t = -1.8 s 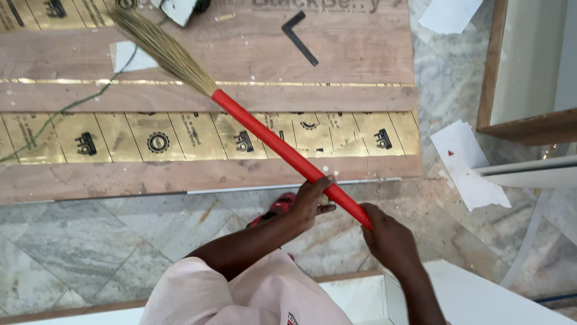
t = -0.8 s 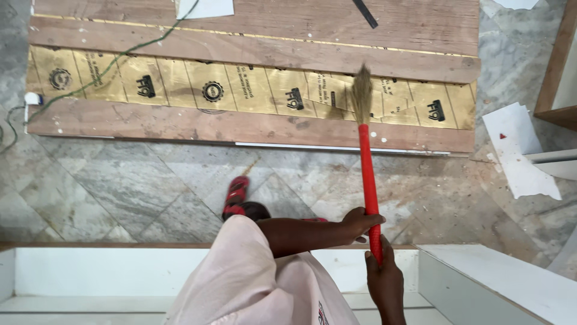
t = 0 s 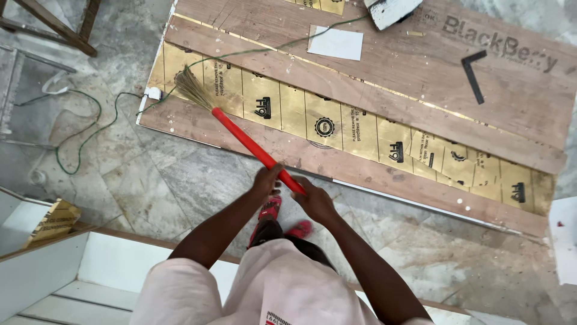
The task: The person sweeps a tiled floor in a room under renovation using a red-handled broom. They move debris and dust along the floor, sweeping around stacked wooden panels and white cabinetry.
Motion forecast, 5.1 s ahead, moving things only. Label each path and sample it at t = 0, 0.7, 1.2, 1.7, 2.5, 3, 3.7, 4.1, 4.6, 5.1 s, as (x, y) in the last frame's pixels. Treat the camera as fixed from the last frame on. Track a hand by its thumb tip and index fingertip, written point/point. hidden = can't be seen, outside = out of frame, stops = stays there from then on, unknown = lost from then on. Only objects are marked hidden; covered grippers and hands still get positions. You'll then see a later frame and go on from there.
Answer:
red-handled grass broom: (239, 135) (319, 192) (116, 86) (184, 133) (52, 92) (211, 105) (141, 110) (112, 132) (114, 102) (246, 204)
roll of masking tape: hidden (310, 259) hidden hidden (119, 162) hidden hidden (150, 191) (153, 187) (239, 279)
green cable with white plug: (153, 101) (153, 101) (92, 45) (150, 42) stops
left hand: (280, 166)/(279, 173) (335, 240)/(329, 248) (161, 115)/(164, 128) (220, 189)/(224, 201) (129, 139)/(135, 151) (227, 149)/(230, 160) (177, 154)/(189, 163) (158, 160)/(163, 173) (166, 163)/(167, 172) (266, 283)/(253, 288)
right hand: (293, 195)/(296, 177) (310, 265)/(322, 246) (133, 138)/(136, 120) (182, 224)/(201, 198) (102, 163)/(109, 141) (174, 163)/(185, 149) (116, 193)/(137, 171) (117, 178)/(124, 163) (165, 206)/(174, 197) outside/(283, 323)

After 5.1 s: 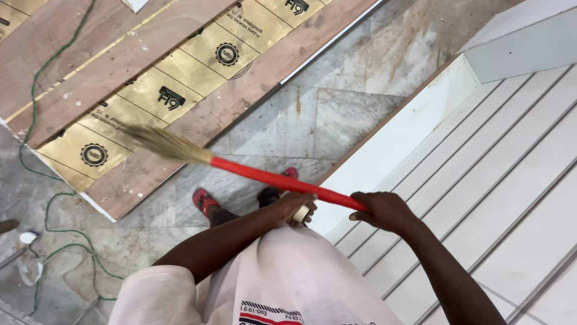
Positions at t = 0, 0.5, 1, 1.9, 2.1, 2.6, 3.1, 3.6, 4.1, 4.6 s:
red-handled grass broom: (243, 171) (346, 124) (413, 95) (480, 13) (481, 28) (465, 38) outside (487, 47) outside (527, 26)
roll of masking tape: (300, 213) hidden hidden hidden hidden hidden hidden hidden hidden (495, 48)
left hand: (317, 194)/(314, 207) (352, 178)/(344, 188) (387, 153)/(383, 166) (441, 76)/(435, 87) (457, 91)/(446, 101) (472, 72)/(465, 79) (514, 80)/(502, 92) (492, 73)/(480, 84) (527, 43)/(507, 61) (529, 54)/(503, 68)
right hand: (352, 218)/(354, 200) (393, 158)/(395, 153) (462, 154)/(461, 137) (479, 73)/(486, 61) (530, 86)/(530, 75) (509, 70)/(503, 66) outside (539, 67)/(526, 64) outside outside/(563, 36)

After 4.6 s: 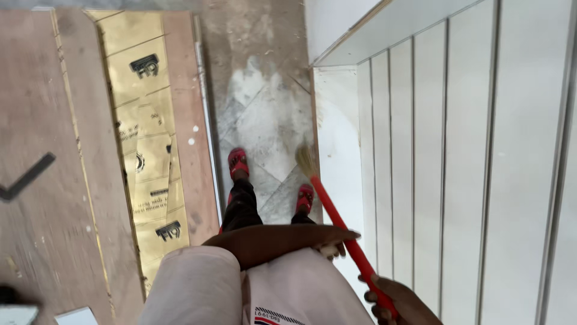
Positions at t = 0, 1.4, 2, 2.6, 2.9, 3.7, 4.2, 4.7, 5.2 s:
red-handled grass broom: (332, 212) (325, 302) (302, 210) (307, 206) (339, 256) (335, 155) (367, 261) (341, 164) (368, 192)
roll of masking tape: (328, 250) (299, 269) hidden hidden hidden (303, 233) (345, 305) (326, 231) (338, 223)
left hand: (358, 230)/(352, 245) (322, 283)/(304, 283) (290, 237)/(287, 234) (290, 297)/(262, 296) (304, 291)/(292, 285) (336, 233)/(325, 238) (374, 312)/(362, 317) (347, 220)/(340, 223) (372, 240)/(364, 246)
right hand: (374, 272)/(364, 281) outside (282, 250)/(282, 256) outside/(274, 321) (290, 276)/(283, 281) (330, 254)/(343, 242) outside (350, 246)/(350, 245) (357, 255)/(370, 243)

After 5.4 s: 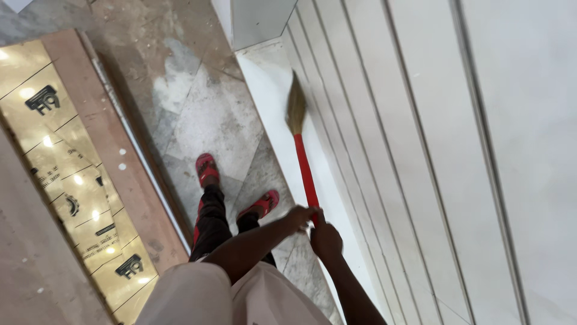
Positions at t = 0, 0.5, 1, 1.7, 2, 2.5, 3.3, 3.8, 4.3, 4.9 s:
red-handled grass broom: (302, 157) (295, 129) (288, 117) (261, 116) (277, 150) (280, 112) (237, 154) (178, 134) (118, 36) (127, 96)
roll of masking tape: (290, 205) (302, 194) (295, 175) (292, 192) hidden hidden (270, 222) hidden hidden hidden
left hand: (319, 206)/(315, 217) (317, 178)/(318, 188) (316, 162)/(321, 173) (296, 158)/(301, 170) (327, 210)/(329, 223) (308, 155)/(309, 165) (283, 197)/(284, 204) (200, 139)/(204, 151) (145, 63)/(147, 74) (124, 127)/(137, 134)
right hand: (314, 230)/(323, 209) (316, 196)/(321, 178) (314, 179)/(317, 163) (299, 184)/(301, 164) (327, 241)/(330, 214) (305, 174)/(308, 155) (289, 230)/(289, 226) (165, 152)/(165, 158) (99, 65)/(100, 69) (133, 107)/(133, 113)

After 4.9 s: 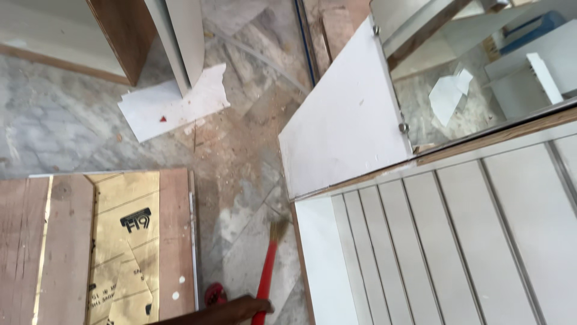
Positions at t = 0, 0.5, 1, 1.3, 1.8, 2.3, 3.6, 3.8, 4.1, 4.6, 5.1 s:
red-handled grass broom: (267, 272) (257, 207) (286, 263) (266, 217) (286, 194) (323, 292) (300, 225) (284, 266) (259, 260) (246, 170) (244, 220)
roll of masking tape: hidden hidden hidden hidden hidden hidden (339, 256) (343, 279) (310, 253) (291, 193) (332, 225)
left hand: (267, 304)/(267, 306) (263, 227)/(258, 236) (263, 260)/(259, 267) (276, 227)/(273, 235) (302, 232)/(302, 241) (364, 282)/(376, 301) (336, 231)/(340, 236) (332, 250)/(341, 259) (287, 232)/(302, 241) (277, 170)/(287, 178) (317, 202)/(324, 206)
right hand: (268, 282)/(267, 287) (243, 239)/(245, 248) (282, 242)/(282, 249) (253, 229)/(252, 235) (301, 241)/(300, 241) (403, 298)/(390, 290) (390, 276)/(384, 253) (405, 262)/(388, 244) (337, 243)/(325, 232) (314, 211)/(304, 196) (351, 221)/(342, 202)

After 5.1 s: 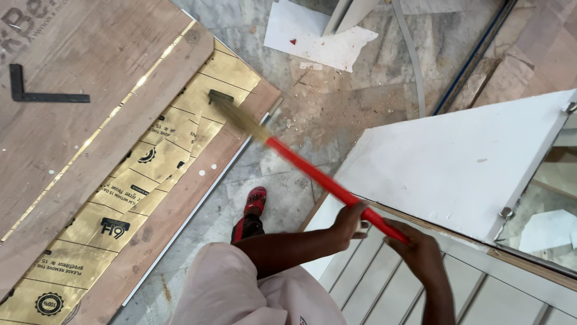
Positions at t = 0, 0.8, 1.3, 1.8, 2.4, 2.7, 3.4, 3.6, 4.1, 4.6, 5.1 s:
red-handled grass broom: (302, 164) (211, 165) (271, 144) (262, 126) (323, 119) (333, 191) (340, 132) (367, 130) (317, 191) (371, 141) (336, 163)
roll of masking tape: (361, 229) (295, 202) (320, 191) (331, 191) (345, 190) (369, 252) hidden hidden hidden hidden hidden
left hand: (366, 202)/(367, 211) (286, 176)/(296, 185) (316, 162)/(323, 173) (318, 158)/(321, 168) (354, 163)/(354, 176) (380, 221)/(381, 236) (356, 163)/(352, 177) (378, 176)/(369, 188) (352, 231)/(347, 241) (379, 180)/(371, 190) (365, 214)/(358, 222)
right hand: (386, 240)/(390, 219) (312, 206)/(309, 187) (327, 196)/(328, 178) (333, 195)/(335, 176) (353, 209)/(367, 190) (404, 262)/(409, 242) (362, 182)/(367, 172) (375, 197)/(386, 185) (366, 247)/(367, 237) (381, 195)/(387, 186) (373, 236)/(379, 224)

